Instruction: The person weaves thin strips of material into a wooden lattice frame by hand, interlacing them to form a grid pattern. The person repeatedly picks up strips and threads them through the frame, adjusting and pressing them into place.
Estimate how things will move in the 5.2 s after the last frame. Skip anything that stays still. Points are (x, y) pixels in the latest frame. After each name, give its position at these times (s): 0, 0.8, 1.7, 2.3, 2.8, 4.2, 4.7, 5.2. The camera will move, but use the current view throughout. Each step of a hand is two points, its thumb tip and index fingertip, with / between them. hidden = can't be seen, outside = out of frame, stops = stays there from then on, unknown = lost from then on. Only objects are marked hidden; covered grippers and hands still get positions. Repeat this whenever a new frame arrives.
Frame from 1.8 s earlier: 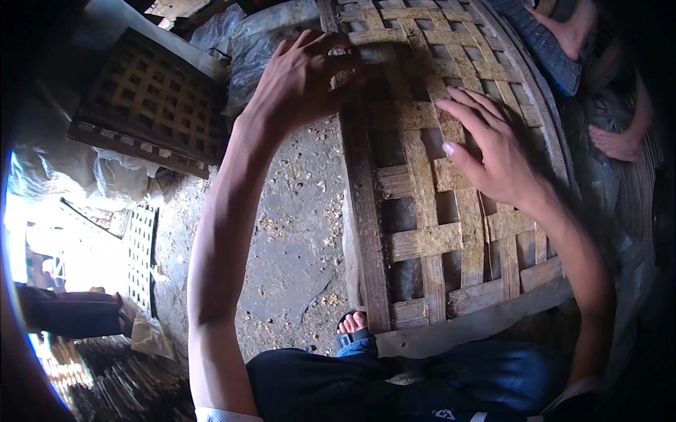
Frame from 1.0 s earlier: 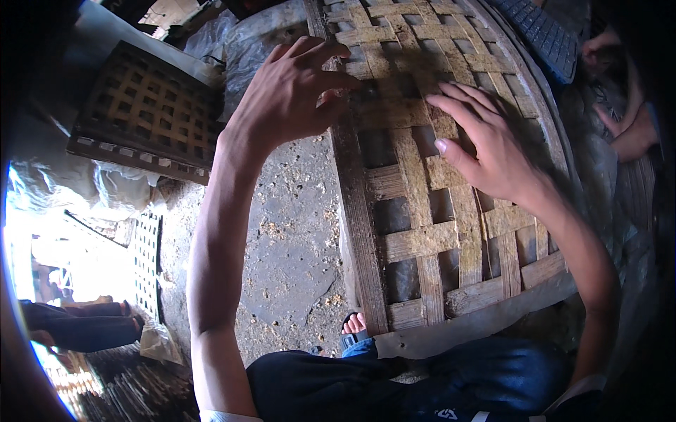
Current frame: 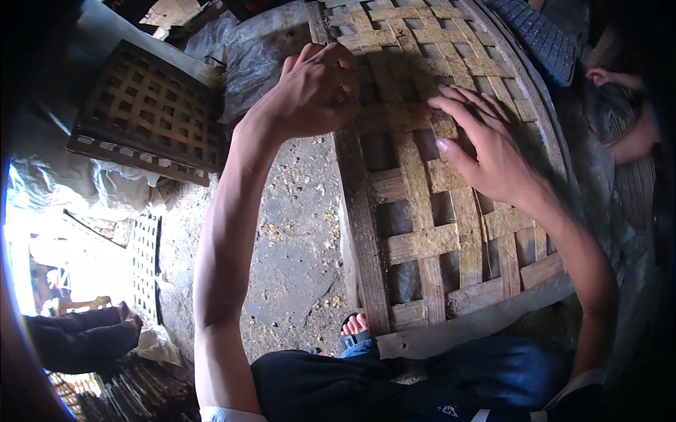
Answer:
left hand: (342, 92)/(346, 95) (344, 75)/(344, 64) (351, 105)/(351, 87) (344, 103)/(342, 99) (291, 57)/(284, 59) (347, 59)/(321, 56) (343, 59)/(324, 50) (341, 59)/(338, 52)
right hand: (451, 141)/(439, 99) (445, 140)/(439, 99) (446, 141)/(440, 101) (440, 142)/(436, 102) (446, 141)/(440, 100) (372, 128)/(373, 123) (379, 130)/(378, 107) (373, 127)/(376, 121)

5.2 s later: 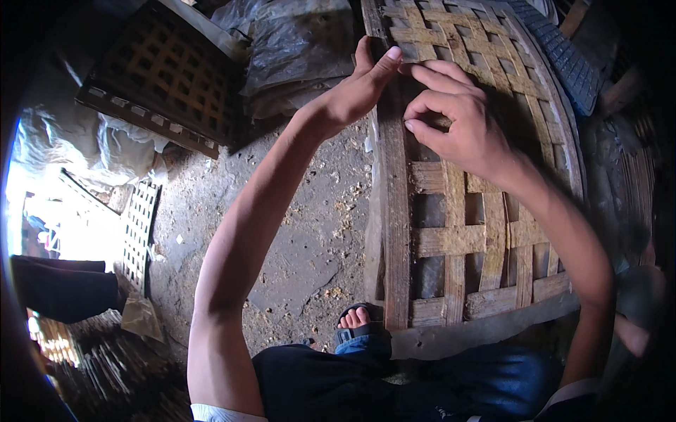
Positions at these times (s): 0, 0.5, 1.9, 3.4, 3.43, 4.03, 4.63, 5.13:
thin bamboo sliver: (507, 228) (507, 228) (507, 228) (507, 228) (507, 228) (504, 219) (507, 200) (500, 191)
left hand: (395, 47)/(385, 41) (376, 42)/(367, 38) (309, 148)/(302, 134) (304, 147)/(299, 136) (306, 147)/(301, 136) (307, 150)/(302, 139) (311, 148)/(305, 136) (332, 79)/(334, 70)
right hand: (415, 120)/(419, 115) (426, 175)/(435, 164) (427, 199)/(421, 161) (507, 175)/(505, 148) (513, 162)/(511, 147) (509, 208)/(512, 206) (513, 179)/(513, 177) (498, 146)/(506, 146)

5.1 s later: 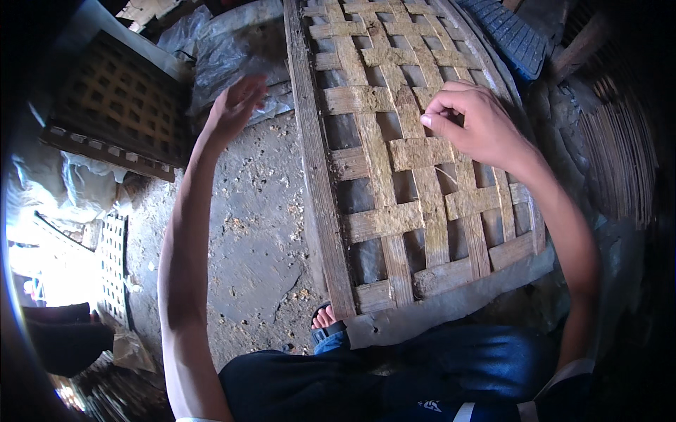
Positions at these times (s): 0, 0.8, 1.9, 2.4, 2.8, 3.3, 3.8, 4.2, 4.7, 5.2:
thin bamboo sliver: (436, 164) (425, 139) (462, 33) (395, 9) hidden hidden hidden hidden hidden hidden
left hand: (263, 87)/(266, 78) (347, 75)/(341, 31) (367, 56)/(352, 26) outside/(364, 10) (201, 132)/(188, 135) (322, 55)/(305, 26) (334, 72)/(331, 53) (348, 88)/(348, 74) (345, 90)/(345, 79) (344, 69)/(340, 64)
right hand: (429, 120)/(439, 119) (420, 116)/(435, 125) outside outside (429, 73)/(426, 47) (403, 87)/(404, 81) (409, 82)/(416, 80) (411, 71)/(416, 69) (406, 82)/(414, 79) (411, 67)/(415, 64)

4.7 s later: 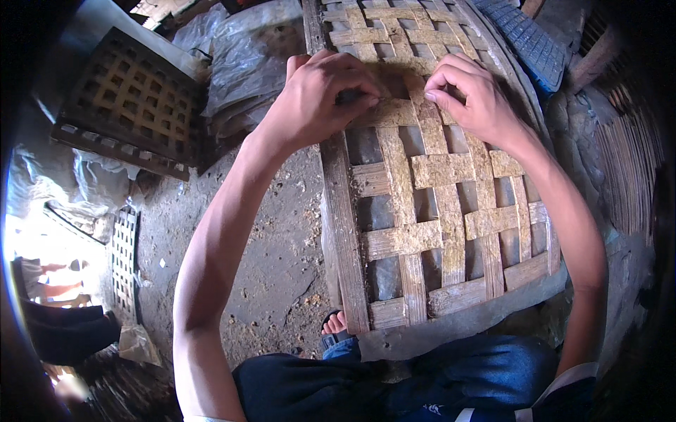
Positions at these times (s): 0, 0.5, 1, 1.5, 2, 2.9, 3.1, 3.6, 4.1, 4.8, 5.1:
left hand: (369, 99)/(369, 89) (368, 78)/(364, 73) (364, 90)/(364, 82) (262, 33)/(269, 33) (266, 75)/(260, 58) (345, 76)/(339, 50) (347, 77)/(341, 52) (342, 77)/(340, 54) (341, 81)/(338, 55) stops
right hand: (431, 94)/(438, 90) (436, 78)/(439, 74) (540, 80)/(544, 71) (502, 72)/(501, 57) (480, 74)/(479, 63) (459, 67)/(462, 59) (460, 66)/(460, 59) (461, 66)/(462, 61) (462, 62)/(461, 56) (509, 37)/(507, 28) (500, 65)/(497, 44)

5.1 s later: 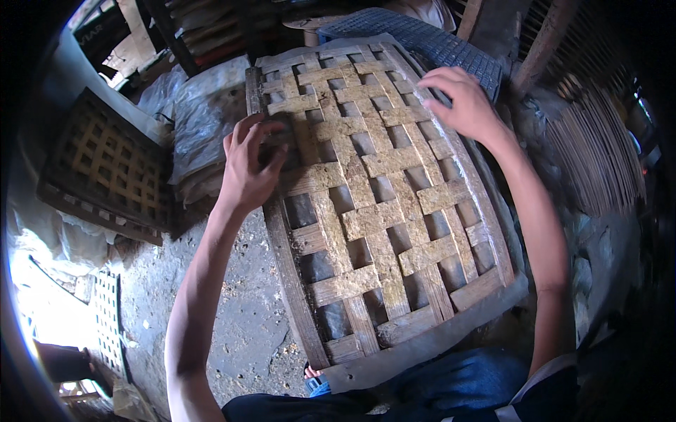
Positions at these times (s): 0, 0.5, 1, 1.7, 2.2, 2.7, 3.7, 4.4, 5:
right hand: (428, 101)/(423, 82) (403, 114)/(401, 107) (405, 114)/(403, 107) (418, 112)/(408, 103) (405, 112)/(404, 108) (397, 112)/(398, 108) (410, 112)/(412, 107) (412, 113)/(414, 107) (402, 109)/(401, 105)

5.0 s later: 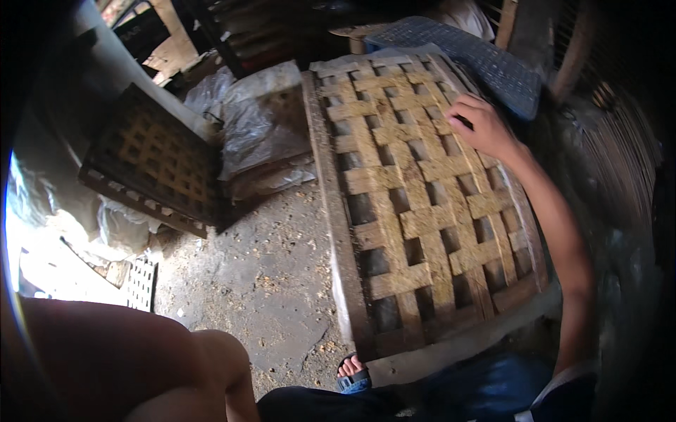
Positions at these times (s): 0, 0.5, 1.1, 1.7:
left hand: (123, 397)/(82, 369) (126, 397)/(80, 364) (375, 117)/(371, 91) (387, 116)/(382, 100)

